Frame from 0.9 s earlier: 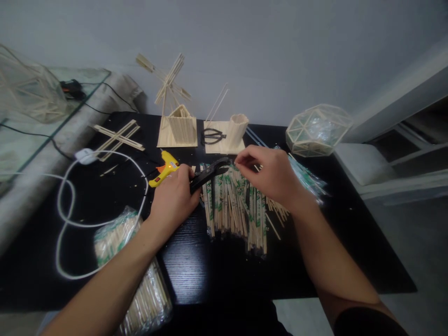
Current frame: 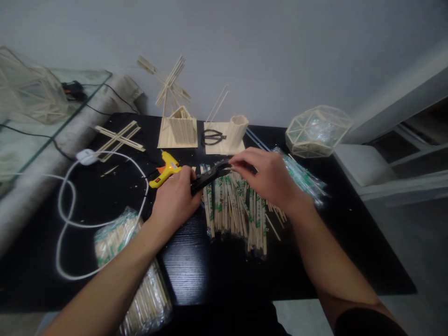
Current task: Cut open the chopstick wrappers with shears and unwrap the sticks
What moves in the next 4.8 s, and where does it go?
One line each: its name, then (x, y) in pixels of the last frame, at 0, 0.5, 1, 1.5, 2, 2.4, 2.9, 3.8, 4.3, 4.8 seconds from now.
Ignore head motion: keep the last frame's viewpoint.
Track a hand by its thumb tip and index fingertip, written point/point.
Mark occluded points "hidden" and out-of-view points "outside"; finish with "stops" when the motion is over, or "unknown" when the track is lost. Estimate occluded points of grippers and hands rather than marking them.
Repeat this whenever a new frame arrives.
right hand: (235, 165)/(230, 168) (234, 167)/(226, 172) (231, 169)/(222, 173) (233, 171)/(222, 173) (233, 172)/(222, 175) (237, 165)/(232, 168) (236, 191)/(233, 196) (232, 203)/(229, 195) (231, 206)/(230, 201) (234, 213)/(228, 202)

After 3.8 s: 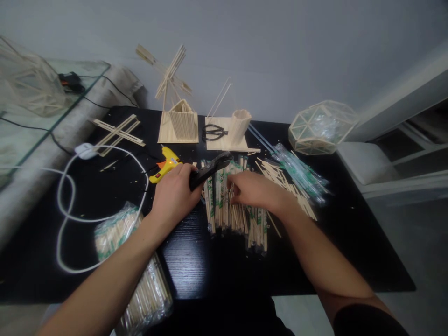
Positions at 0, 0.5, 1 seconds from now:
right hand: (233, 200)/(230, 191) (231, 202)/(230, 197) (235, 209)/(229, 198)

